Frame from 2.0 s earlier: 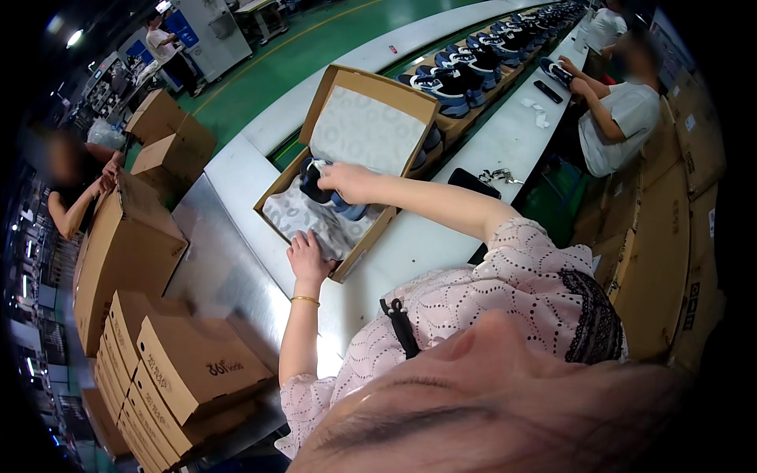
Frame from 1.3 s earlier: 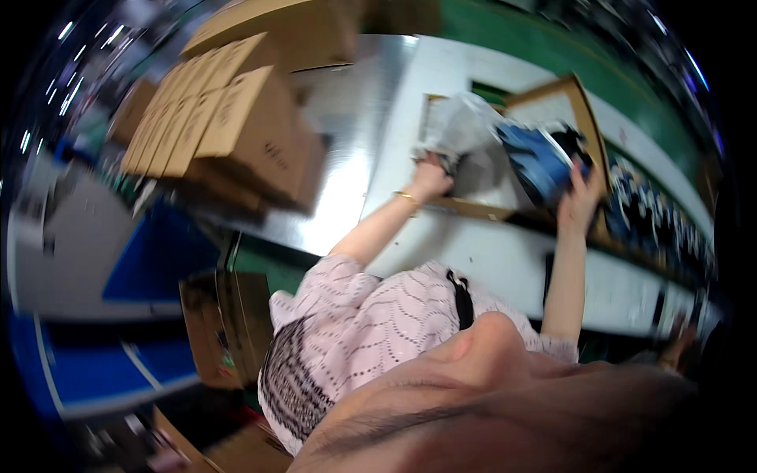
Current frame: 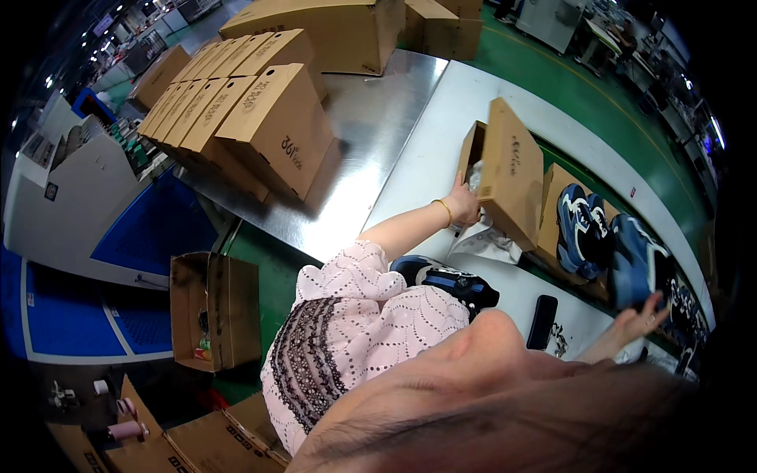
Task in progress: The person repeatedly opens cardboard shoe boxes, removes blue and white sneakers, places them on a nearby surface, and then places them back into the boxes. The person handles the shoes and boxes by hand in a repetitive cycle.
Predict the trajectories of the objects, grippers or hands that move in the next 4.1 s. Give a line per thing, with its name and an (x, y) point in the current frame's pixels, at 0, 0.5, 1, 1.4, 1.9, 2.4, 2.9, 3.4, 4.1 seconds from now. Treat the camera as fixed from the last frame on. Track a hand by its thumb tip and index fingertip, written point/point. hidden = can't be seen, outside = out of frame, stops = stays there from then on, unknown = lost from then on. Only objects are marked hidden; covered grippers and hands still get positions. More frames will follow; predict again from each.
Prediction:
brown 361° kids shoe box: (503, 189) (511, 192) (515, 193) (537, 188) (539, 179) (530, 187) (533, 200) stops
blue and white sneaker: (639, 266) (485, 163) (485, 164) (537, 170) (547, 203) (547, 170) (517, 182) stops
blue and white sneaker: (447, 284) (447, 284) (447, 284) (447, 284) (447, 284) (447, 284) (447, 284) (477, 253) (557, 201)
brown 361° kids shoe box: (279, 128) (279, 128) (279, 128) (279, 128) (279, 128) (279, 128) (279, 128) (296, 137) (462, 164)
patterned white tissue paper: (483, 219) (480, 235) (485, 236) (522, 223) (522, 223) (522, 223) (522, 223) (522, 223) hidden
left hand: (474, 218)/(482, 200) (437, 207)/(432, 188) (469, 228)/(467, 230) (480, 193)/(495, 190) (482, 185)/(492, 178) (472, 203)/(463, 193) (286, 155)/(273, 151) (311, 159)/(295, 161) (446, 113)/(435, 112)
right hand: (654, 297)/(665, 300) (506, 204)/(512, 184) (500, 194)/(516, 183) (573, 199)/(578, 199) (588, 234)/(592, 226) (576, 203)/(594, 196) (488, 296)/(490, 263) (513, 275)/(511, 256) (578, 228)/(582, 222)

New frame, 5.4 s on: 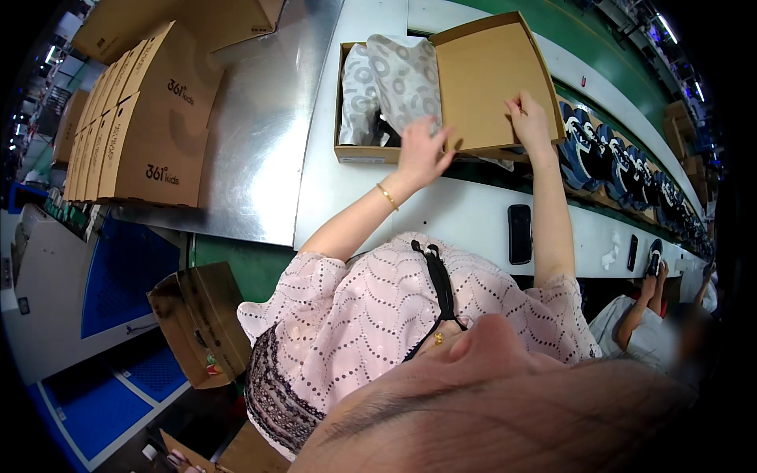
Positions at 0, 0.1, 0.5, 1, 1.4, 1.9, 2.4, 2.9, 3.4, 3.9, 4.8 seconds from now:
brown 361° kids shoe box: (396, 101) (399, 102) (406, 106) (416, 110) (412, 115) (432, 110) (432, 110) (432, 110) (458, 106) (469, 99) (469, 99)
blue and white sneaker: (383, 128) (390, 123) (416, 102) (430, 110) (439, 86) (487, 104) (502, 107) (618, 151) (579, 153) (442, 84) (469, 105)
blue and white sneaker: hidden hidden hidden hidden hidden (378, 104) (399, 116) (379, 213) (379, 213) (379, 213) (456, 117)
brown 361° kids shoe box: (156, 151) (156, 151) (156, 151) (156, 151) (156, 151) (156, 151) (156, 151) (156, 151) (156, 151) (156, 151) (162, 166)
patterned white tissue paper: (396, 85) (400, 87) (389, 90) (389, 90) (377, 75) (397, 91) (419, 86) (419, 86) (442, 100) hidden hidden
left hand: (449, 157)/(452, 124) (425, 127)/(407, 95) (483, 186)/(485, 161) (407, 159)/(398, 156) (361, 126)/(370, 104) (386, 121)/(367, 99) (396, 100)/(403, 102) (347, 176)/(333, 152) (424, 122)/(423, 117) (321, 157)/(321, 147) (155, 190)/(145, 207)
right hand: (509, 101)/(514, 103) (513, 96)/(517, 96) (400, 129)/(388, 122) (427, 142)/(422, 137) (453, 97)/(465, 74) (529, 124)/(540, 106) (559, 106)/(560, 95) (671, 216)/(660, 181) (629, 188)/(623, 173) (456, 120)/(471, 94) (506, 152)/(524, 143)

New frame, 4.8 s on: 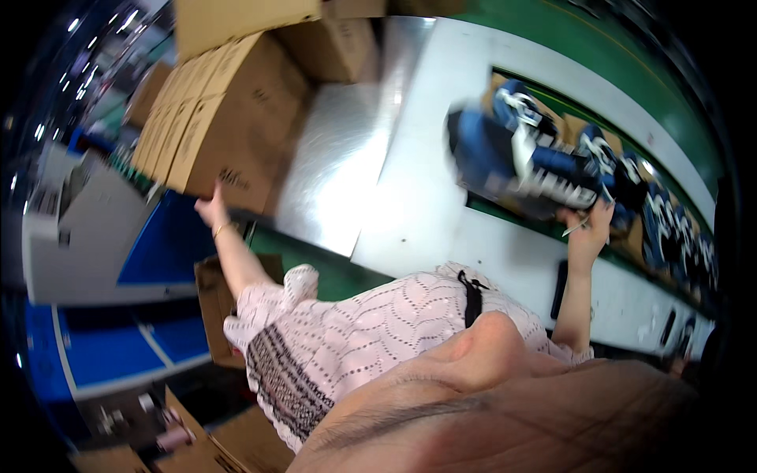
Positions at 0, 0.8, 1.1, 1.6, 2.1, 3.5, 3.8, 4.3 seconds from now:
blue and white sneaker: (520, 163) (583, 152) (565, 165) stops
brown 361° kids shoe box: (231, 160) (404, 178) (439, 148) (436, 155) (455, 151) (481, 161) (483, 165) (456, 152)
blue and white sneaker: hidden hidden hidden (458, 148) (458, 148) (474, 130) (498, 117) (558, 157)
patterned white tissue paper: hidden hidden hidden (431, 132) (431, 132) (431, 132) (440, 145) (444, 139)
left hand: (220, 180)/(208, 192) (344, 170)/(357, 169) (409, 116)/(410, 118) (536, 170)/(531, 116) (518, 215)/(527, 184) (416, 183)/(428, 147) (423, 192)/(439, 163) (397, 149)/(393, 157)
right hand: (563, 205)/(582, 198) (572, 172)/(573, 164) (581, 205)/(580, 197) (630, 221)/(586, 180) (557, 166)/(560, 173) (463, 158)/(461, 150) (520, 97)/(523, 100) (590, 141)/(595, 139)

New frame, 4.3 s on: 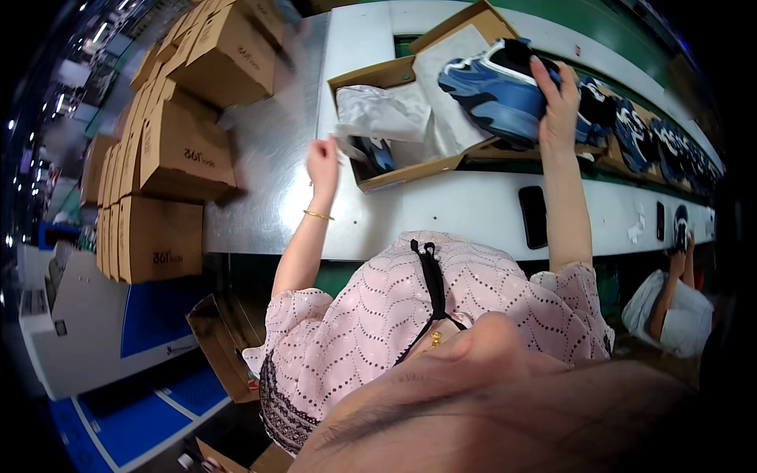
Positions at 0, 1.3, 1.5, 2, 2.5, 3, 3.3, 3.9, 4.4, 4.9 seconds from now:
brown 361° kids shoe box: (402, 124) (402, 124) (415, 101) (435, 114) stops
blue and white sneaker: (503, 92) (603, 120) (574, 105) (419, 79) (429, 82) (429, 82) (429, 82) hidden hidden hidden
blue and white sneaker: (374, 154) (374, 154) (374, 154) (374, 154) (415, 208) (504, 119) (479, 102) stops
brown 361° kids shoe box: (187, 148) (187, 148) (187, 148) (187, 148) (175, 158) (225, 149) (312, 122) (359, 115) stops
patterned white tissue paper: (381, 115) (381, 68) (399, 87) hidden hidden hidden hidden hidden hidden hidden
left hand: (338, 140)/(336, 150) (387, 113)/(366, 81) (409, 133)/(398, 122) (333, 155)/(331, 144) (190, 164)/(177, 186) (227, 176)/(216, 176) (262, 106)/(257, 106) (431, 104)/(425, 76) (445, 141)/(450, 120) (447, 140)/(447, 118)
right hand: (532, 63)/(536, 61) (643, 111)/(644, 107) (637, 116)/(633, 103) (442, 91)/(445, 75) (465, 207)/(449, 180) (533, 156)/(536, 139) (515, 109)/(515, 105) (513, 84)/(479, 87) (456, 87)/(459, 87) (431, 41)/(430, 48)

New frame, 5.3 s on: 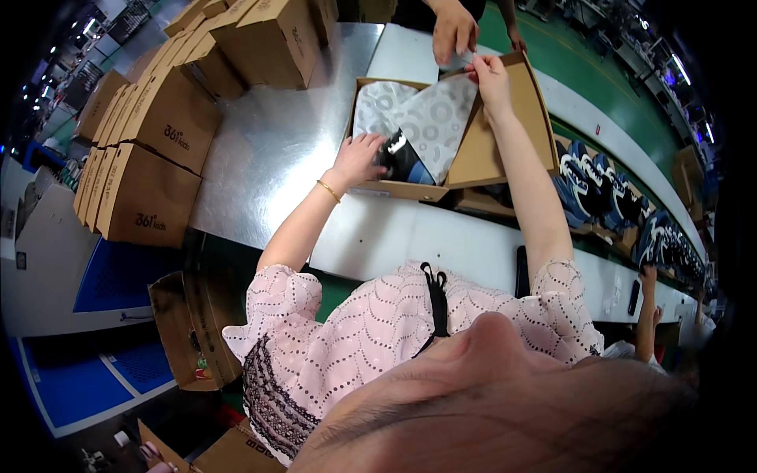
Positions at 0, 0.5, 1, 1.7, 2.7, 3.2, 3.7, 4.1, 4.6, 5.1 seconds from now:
brown 361° kids shoe box: (408, 140) (404, 138) (404, 143) (423, 154) (423, 154) (423, 154) (423, 154) (423, 154) (423, 154) (461, 156)
blue and white sneaker: (402, 160) (395, 150) (425, 127) (464, 152) (625, 214) (599, 235) (444, 129) (407, 133) stops
blue and white sneaker: hidden hidden hidden hidden (350, 194) (411, 170) (254, 161) (396, 225) (488, 127) (501, 140)
patterned white tissue paper: (420, 118) (416, 116) (385, 118) (386, 143) (425, 120) (425, 120) (425, 120) hidden hidden hidden
left hand: (383, 169)/(384, 141) (369, 163)/(370, 160) (367, 156)/(369, 153) (388, 194)/(377, 180) (299, 243)/(305, 185) (384, 184)/(380, 168) (264, 209)/(280, 201) (306, 224)/(339, 214) (327, 151)/(322, 145) (420, 165)/(402, 144)
right hand: (475, 56)/(473, 59) (399, 171)/(393, 168) (417, 125)/(425, 116) (473, 140)/(484, 135) (657, 249)/(654, 237) (642, 252)/(640, 239) (449, 160)/(457, 146) (454, 235)/(431, 162) (480, 161)/(502, 166) (486, 223)/(490, 221)

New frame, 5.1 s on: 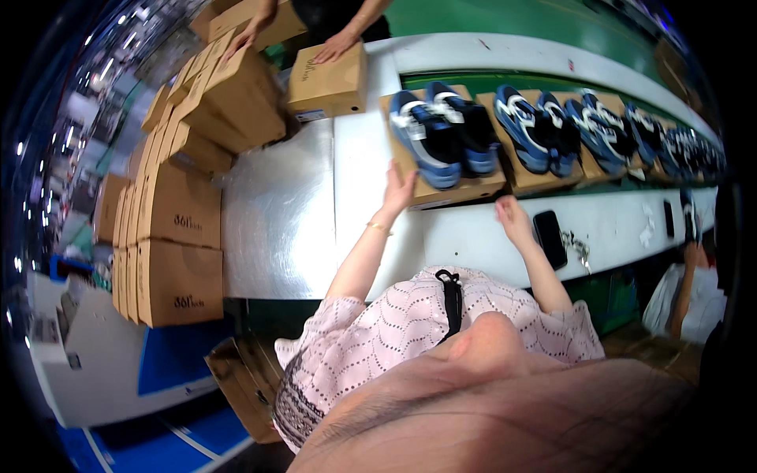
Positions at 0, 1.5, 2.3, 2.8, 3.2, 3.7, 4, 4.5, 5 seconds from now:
brown 361° kids shoe box: (446, 154) (468, 149) hidden hidden hidden hidden hidden hidden hidden
brown 361° kids shoe box: hidden (363, 145) (388, 149) (388, 154) (381, 153) stops
blue and white sneaker: hidden hidden (404, 129) (387, 112) (448, 113) (470, 127) (481, 129) (482, 126) (595, 130)
blue and white sneaker: hidden hidden hidden hidden hidden (366, 143) (358, 142) (367, 159) (409, 243)
patterned white tissue paper: hidden hidden (352, 150) (352, 150) (364, 149) (325, 133) stops
left hand: (415, 174)/(392, 159) (332, 127)/(341, 129) (399, 166)/(395, 172) (395, 188)/(390, 187) (342, 169)/(339, 158) (378, 163)/(360, 151) (367, 157)/(343, 148) (379, 160)/(370, 162) (364, 238)/(374, 223)
right hand: (497, 209)/(500, 205) (473, 248)/(482, 242) (404, 174)/(402, 170) (387, 98)/(390, 92) (482, 92)/(479, 82) (518, 113)/(517, 104) (533, 116)/(530, 112) (537, 116)/(535, 111) (630, 147)/(629, 143)

